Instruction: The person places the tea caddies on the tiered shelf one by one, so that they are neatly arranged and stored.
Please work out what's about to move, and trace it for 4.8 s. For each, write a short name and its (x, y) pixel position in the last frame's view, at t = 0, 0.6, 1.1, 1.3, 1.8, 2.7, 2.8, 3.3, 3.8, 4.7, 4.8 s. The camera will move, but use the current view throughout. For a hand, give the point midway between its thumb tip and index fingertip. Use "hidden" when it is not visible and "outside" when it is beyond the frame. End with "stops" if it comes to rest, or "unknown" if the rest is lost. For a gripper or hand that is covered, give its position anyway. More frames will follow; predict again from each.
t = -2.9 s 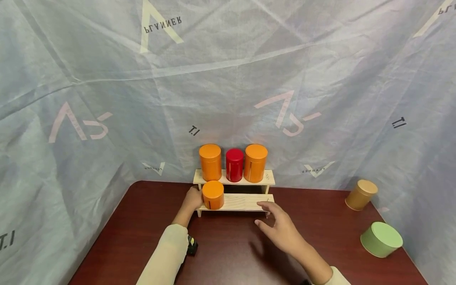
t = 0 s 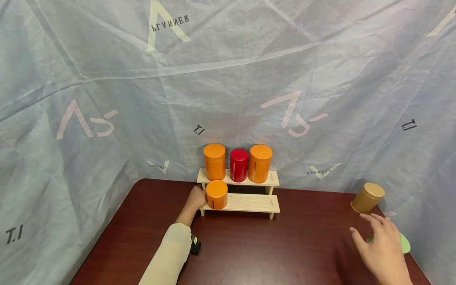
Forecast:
short green tea tin: (400, 242) (381, 239) (383, 238) (382, 238) (379, 240) (369, 228) (369, 228) (364, 226) (360, 224) (351, 224) (350, 224)
right hand: (360, 223) (374, 229) (379, 232) (384, 234) (384, 232) (376, 216) (375, 216) (370, 215) (367, 214) (355, 217) (353, 217)

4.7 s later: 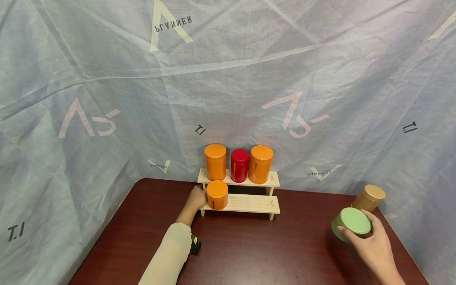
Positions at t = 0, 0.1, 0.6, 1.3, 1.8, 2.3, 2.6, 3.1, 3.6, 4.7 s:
short green tea tin: (351, 225) (350, 225) (343, 226) (335, 225) (330, 225) (328, 225) (327, 225) (325, 225) (317, 224) (305, 221)
right hand: (355, 218) (353, 218) (346, 219) (337, 219) (332, 219) (329, 219) (329, 219) (325, 219) (318, 217) (306, 214)

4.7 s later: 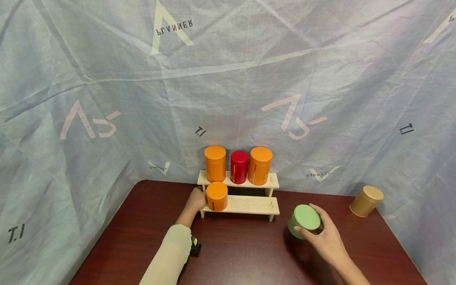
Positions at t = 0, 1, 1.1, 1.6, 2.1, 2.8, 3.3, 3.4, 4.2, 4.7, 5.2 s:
short green tea tin: (304, 222) (298, 221) (297, 221) (295, 221) (289, 220) (282, 219) (274, 215) (272, 214) (257, 208) (252, 207) (247, 203)
right hand: (305, 215) (298, 214) (297, 214) (295, 214) (290, 214) (283, 213) (275, 209) (273, 208) (260, 203) (254, 202) (249, 198)

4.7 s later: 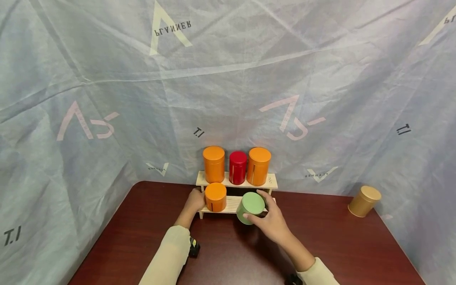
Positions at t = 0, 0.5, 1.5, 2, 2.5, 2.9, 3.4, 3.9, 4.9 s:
short green tea tin: (251, 207) (246, 204) (240, 201) (239, 198) stops
right hand: (253, 202) (248, 199) (242, 197) (241, 196) (240, 198) (240, 198) (239, 197) (248, 199) (267, 199)

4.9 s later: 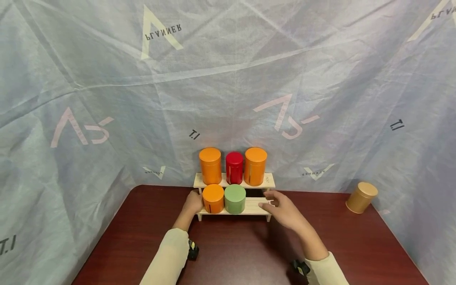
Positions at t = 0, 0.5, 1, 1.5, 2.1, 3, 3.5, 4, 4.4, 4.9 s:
right hand: (264, 198) (276, 193) (290, 187) (311, 181) (331, 179) (355, 180) (366, 184) (374, 187) stops

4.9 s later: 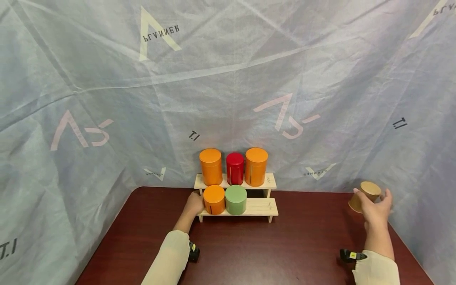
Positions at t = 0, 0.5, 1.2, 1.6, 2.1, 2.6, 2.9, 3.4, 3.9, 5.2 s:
gold tea tin: (364, 196) (363, 197) (363, 197) (358, 194) (355, 191) (352, 191) (351, 190) (347, 189) (340, 186) (319, 183)
right hand: (377, 188) (372, 189) (370, 188) (364, 185) (361, 184) (359, 183) (357, 183) (355, 181) (349, 180) (329, 176)

